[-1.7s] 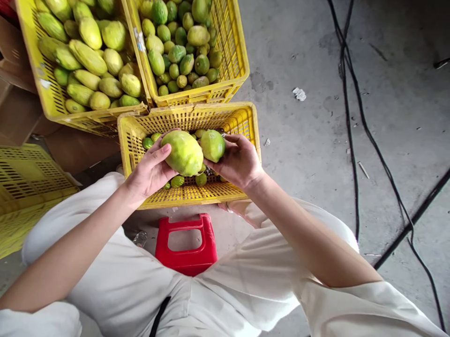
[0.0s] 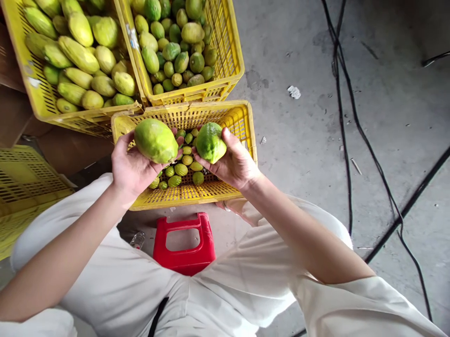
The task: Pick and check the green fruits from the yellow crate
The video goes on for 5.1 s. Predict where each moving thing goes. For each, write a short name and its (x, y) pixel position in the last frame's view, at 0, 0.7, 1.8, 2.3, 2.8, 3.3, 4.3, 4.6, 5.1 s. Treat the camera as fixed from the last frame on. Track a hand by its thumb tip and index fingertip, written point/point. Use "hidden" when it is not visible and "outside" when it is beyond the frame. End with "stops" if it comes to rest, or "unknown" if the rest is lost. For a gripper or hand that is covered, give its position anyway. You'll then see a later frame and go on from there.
large yellow-green lemon: (156, 140) (160, 147) (163, 142) (168, 138) (159, 139) (149, 146) (151, 146) (153, 149) (161, 146)
medium green lemon: (211, 142) (216, 133) (206, 131) (207, 130) (203, 136) (198, 137) (211, 152) (213, 152) (204, 147)
left hand: (139, 126)/(156, 121) (145, 127)/(159, 129) (148, 124)/(158, 129) (151, 132)/(157, 128) (146, 125)/(149, 127) (140, 128)/(139, 126) (144, 127)/(153, 130) (146, 131)/(158, 133) (145, 135)/(159, 130)
right hand: (213, 117)/(202, 124) (220, 114)/(202, 132) (211, 135)/(204, 124) (211, 128)/(209, 130) (212, 131)/(203, 130) (203, 131)/(199, 135) (203, 132)/(204, 138) (203, 137)/(206, 140) (205, 132)/(199, 137)

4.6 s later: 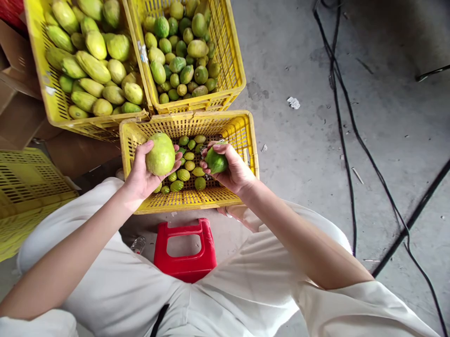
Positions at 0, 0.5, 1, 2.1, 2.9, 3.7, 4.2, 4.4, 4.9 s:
large yellow-green lemon: (160, 154) (167, 152) (170, 154) (171, 154) (169, 159) (173, 162) (176, 160) (172, 160) (173, 150)
medium green lemon: (217, 159) (209, 154) (208, 158) (203, 162) (202, 157) (205, 154) (209, 156) (207, 153) (207, 158)
left hand: (155, 138)/(165, 139) (153, 141)/(166, 137) (164, 144)/(164, 140) (161, 144)/(167, 144) (166, 145)/(166, 145) (173, 147)/(176, 146) (178, 146)/(180, 146) (176, 149)/(177, 149) (161, 139)/(168, 133)
right hand: (208, 145)/(210, 147) (210, 140)/(204, 144) (200, 144)/(204, 149) (202, 148)/(203, 151) (199, 142)/(201, 146) (202, 147)/(203, 146) (198, 148)/(203, 147) (206, 141)/(201, 145) (199, 150)/(203, 146)

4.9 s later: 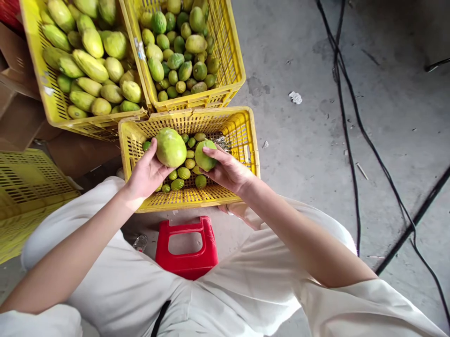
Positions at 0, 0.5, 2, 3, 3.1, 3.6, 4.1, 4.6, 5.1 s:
large yellow-green lemon: (171, 148) (170, 152) (179, 158) (178, 155) (176, 155) (178, 156) (169, 153) stops
medium green lemon: (206, 155) (201, 152) (204, 151) (201, 149) (200, 148) (203, 148) (210, 146) (206, 151) (208, 151)
left hand: (158, 137)/(166, 131) (160, 141)/(168, 139) (173, 142)/(175, 144) (176, 147)/(173, 146) (176, 146)/(174, 145) (168, 149)/(175, 141) (165, 138)/(167, 138) (158, 141)/(165, 136) (162, 141)/(169, 139)
right hand: (197, 147)/(201, 144) (200, 140)/(196, 143) (199, 141)/(202, 143) (200, 143)/(203, 144) (203, 143)/(205, 143) (201, 143)/(202, 140) (203, 136)/(206, 138) (198, 142)/(201, 143) (201, 143)/(205, 139)

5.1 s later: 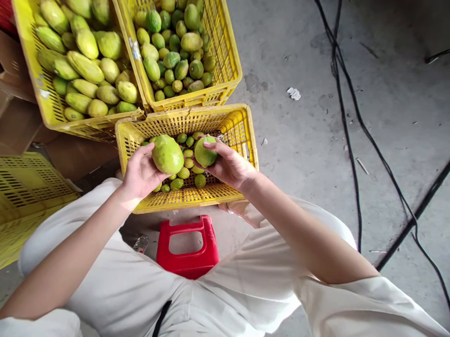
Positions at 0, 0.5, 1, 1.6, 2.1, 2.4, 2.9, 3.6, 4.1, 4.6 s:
large yellow-green lemon: (167, 154) (164, 154) (160, 170) (164, 175) (91, 102) (75, 112) stops
medium green lemon: (205, 151) (199, 152) (188, 150) hidden hidden hidden hidden hidden hidden hidden
left hand: (159, 142)/(166, 140) (162, 142)/(164, 139) (160, 156)/(155, 157) (161, 160)/(157, 163) (32, 106)/(70, 106) outside/(38, 88) (63, 96)/(74, 89) (164, 170)/(160, 158) (164, 161)/(163, 161) (165, 174)/(163, 163)
right hand: (197, 142)/(202, 139) (192, 140)/(196, 144) (184, 135)/(187, 144) (187, 139)/(195, 141) (198, 137)/(206, 138) (199, 137)/(207, 138) (203, 137)/(210, 138) (233, 150)/(229, 150) (244, 157)/(242, 156) (197, 164)/(192, 165)

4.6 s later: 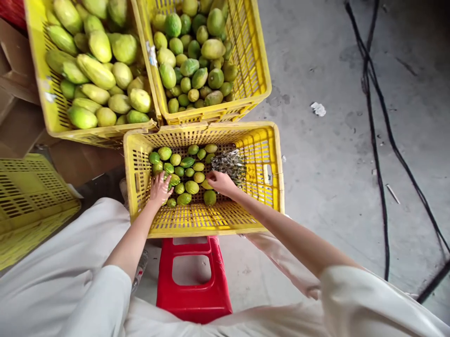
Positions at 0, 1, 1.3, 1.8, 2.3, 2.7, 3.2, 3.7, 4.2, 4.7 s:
small round green lemon: (173, 181) (168, 182) (163, 197) (181, 187) (183, 179) (188, 177) (182, 179) (186, 176) (179, 173) (185, 174)
elongated ridged green lemon: (188, 162) (198, 163) (228, 194) (242, 189) (240, 179) (238, 176) (233, 182) (242, 182) (232, 187) (228, 183)
left hand: (171, 187)/(170, 174) (172, 188)/(169, 178) (177, 201)/(167, 188) (183, 179)/(186, 180) (183, 172)/(187, 168) (187, 174)/(187, 171) (187, 176)/(185, 170) (185, 174)/(179, 171) (180, 172)/(179, 152) (181, 174)/(178, 163)
right hand: (209, 180)/(203, 181) (193, 172)/(195, 162) (222, 200)/(227, 188) (232, 182)/(241, 182) (240, 171)/(243, 169) (247, 176)/(243, 171) (233, 171)/(230, 174) (256, 190)/(245, 180) (229, 205)/(229, 174) (231, 196)/(231, 173)

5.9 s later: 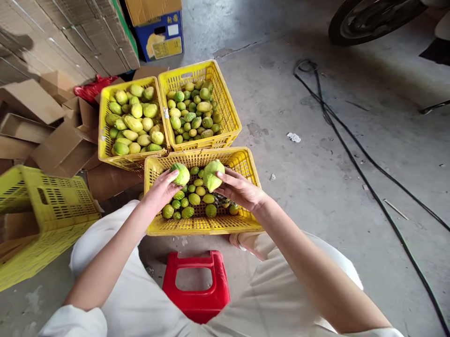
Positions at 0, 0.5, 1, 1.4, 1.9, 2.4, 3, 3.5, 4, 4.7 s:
left hand: (180, 169)/(179, 167) (170, 170)/(176, 166) (184, 168)/(181, 172) (180, 168)/(180, 167) (188, 176)/(184, 173) (186, 173)/(183, 170) (179, 166)/(175, 168) (176, 168)/(171, 167) (172, 166)/(170, 166) (167, 164)/(174, 162)
right hand: (212, 173)/(209, 170) (215, 170)/(212, 170) (216, 169)/(211, 170) (212, 171)/(211, 171) (214, 174)/(207, 174) (215, 163)/(211, 168) (218, 161)/(211, 171) (216, 168)/(211, 169) (217, 173)/(211, 169) unknown

